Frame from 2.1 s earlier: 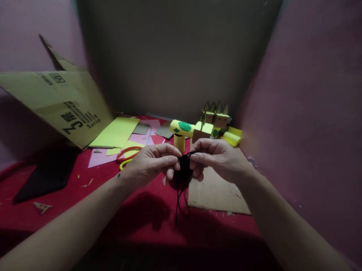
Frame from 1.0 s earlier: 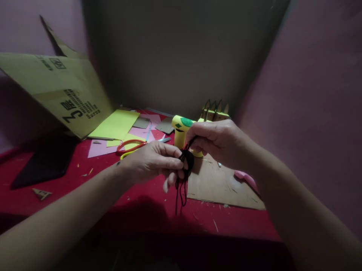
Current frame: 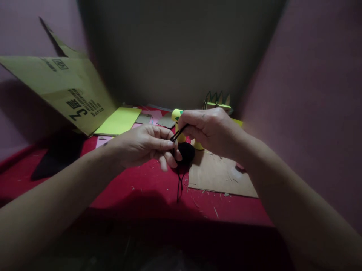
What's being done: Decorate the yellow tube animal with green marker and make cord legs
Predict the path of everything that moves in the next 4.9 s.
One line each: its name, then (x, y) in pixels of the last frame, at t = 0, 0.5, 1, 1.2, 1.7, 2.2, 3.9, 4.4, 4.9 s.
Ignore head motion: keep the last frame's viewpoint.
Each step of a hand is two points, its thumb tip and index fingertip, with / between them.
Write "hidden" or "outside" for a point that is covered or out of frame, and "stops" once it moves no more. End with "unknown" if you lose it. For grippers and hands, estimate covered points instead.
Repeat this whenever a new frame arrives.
yellow and red scissors: (135, 137) (135, 137) (135, 137) (135, 137) hidden hidden hidden (139, 226) (168, 245)
looped black cord bundle: (178, 135) (176, 136) (171, 149) (176, 152) (176, 158) (176, 163) (188, 154) (192, 145) (197, 152)
left hand: (178, 148)/(180, 151) (175, 151)/(177, 154) (176, 154)/(168, 161) (177, 157)/(175, 167) (174, 157)/(176, 172) (172, 162)/(164, 169) unknown
right hand: (186, 126)/(182, 137) (188, 126)/(184, 136) (200, 127)/(198, 121) (177, 149)/(170, 135) (171, 153)/(171, 162) (172, 160)/(169, 160) (182, 152)/(187, 155) (194, 144)/(196, 152) (201, 153)/(206, 162)

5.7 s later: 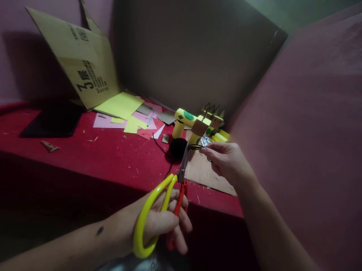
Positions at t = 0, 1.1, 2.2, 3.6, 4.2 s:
yellow and red scissors: (171, 197) (135, 128) (129, 135) stops
looped black cord bundle: (196, 148) (188, 135) (187, 141) (185, 143) (187, 134)
short black cord piece: (159, 146) (159, 146) hidden (177, 140) (166, 140)
left hand: (178, 229)/(185, 209) (144, 142)/(133, 146) unknown
right hand: (200, 149)/(201, 156) (190, 137)/(192, 142) (187, 138)/(185, 145) (187, 138)/(186, 146) (188, 139)/(188, 140)

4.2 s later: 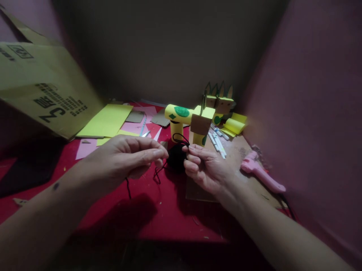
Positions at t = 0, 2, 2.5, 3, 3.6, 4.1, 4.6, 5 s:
looped black cord bundle: (182, 141) (172, 151) (148, 124) hidden (130, 149) (143, 155) (145, 157) (143, 160)
short black cord piece: (147, 166) hidden (145, 167) hidden (110, 191) (139, 173) stops
left hand: (169, 155)/(166, 160) (172, 177)/(165, 187) (150, 170)/(135, 183) (127, 209)/(122, 195) (142, 193)/(152, 186) (138, 178)/(142, 185) (147, 184)/(156, 171) (140, 187)/(146, 187)
right hand: (186, 147)/(186, 149) (181, 148)/(182, 154) (162, 121)/(163, 126) unknown

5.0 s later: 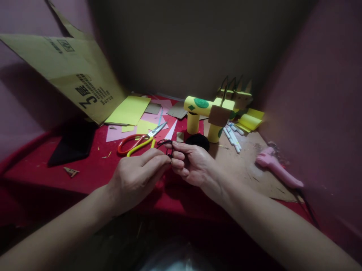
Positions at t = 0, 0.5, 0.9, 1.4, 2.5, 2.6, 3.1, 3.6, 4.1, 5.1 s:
looped black cord bundle: (166, 144) (168, 160) (168, 160) (161, 161) (168, 163) (168, 163) (168, 160) (167, 166) (166, 161) (172, 161)
short black cord piece: (169, 153) (163, 149) (165, 149) (161, 143) (170, 154) (170, 153) (170, 148) (170, 146) (170, 140) (170, 141)
left hand: (165, 165)/(170, 165) (166, 148)/(164, 153) (166, 145)/(163, 153) (164, 134)/(158, 141) (173, 148)/(170, 156) (175, 149)/(170, 157) (172, 141)/(166, 146) (170, 135)/(167, 142) (168, 128)/(169, 133) (178, 129)/(182, 123)
right hand: (172, 144)/(168, 146) (167, 154)/(168, 159) (168, 155)/(167, 156) (169, 146)/(166, 150) (164, 165)/(164, 155) (163, 166)/(163, 155) (165, 167)/(167, 158) (167, 156)/(162, 148) (180, 133)/(182, 136) (172, 144)/(177, 144)

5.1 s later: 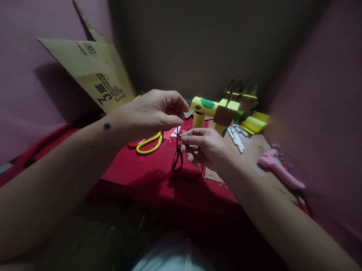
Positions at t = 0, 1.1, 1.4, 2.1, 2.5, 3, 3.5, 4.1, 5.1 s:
looped black cord bundle: (178, 153) (180, 156) (180, 153) (180, 155) (180, 153) (179, 155) (180, 155) (183, 156) (185, 156)
short black cord piece: (178, 135) (183, 132) (184, 136) (186, 139) stops
left hand: (186, 124)/(189, 119) (186, 115)/(193, 115) (171, 120)/(173, 119) (182, 146)/(182, 149) (181, 150)/(183, 146) unknown
right hand: (179, 138)/(184, 138) (173, 144)/(181, 151) (180, 140)/(186, 144) (181, 143)/(189, 144) (184, 145)/(189, 143) (184, 145)/(186, 143) (184, 146)/(189, 143) (184, 150)/(185, 145) (184, 143)/(187, 143)

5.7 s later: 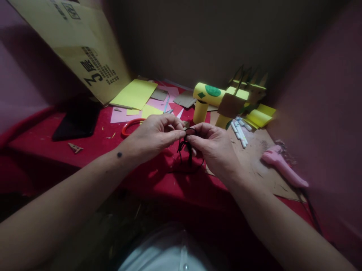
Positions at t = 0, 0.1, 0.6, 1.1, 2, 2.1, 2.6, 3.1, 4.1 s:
short black cord piece: (189, 130) (188, 130) (186, 135) (187, 132) (186, 132) (186, 133) (183, 130) (181, 128) hidden
left hand: (187, 135)/(185, 135) (186, 133)/(184, 134) (184, 140)/(187, 139) (183, 134)/(181, 139) (188, 128)/(185, 132) (187, 127)/(185, 131) (183, 121)/(180, 127) (180, 122)/(177, 127) (174, 125)/(171, 120)
right hand: (183, 136)/(188, 136) (183, 137)/(187, 135) (184, 136)/(187, 135) (182, 137)/(187, 135) (175, 140)/(183, 143) (174, 142)/(183, 144) (174, 144)/(187, 148) (182, 133)/(176, 143) (184, 134)/(179, 135)

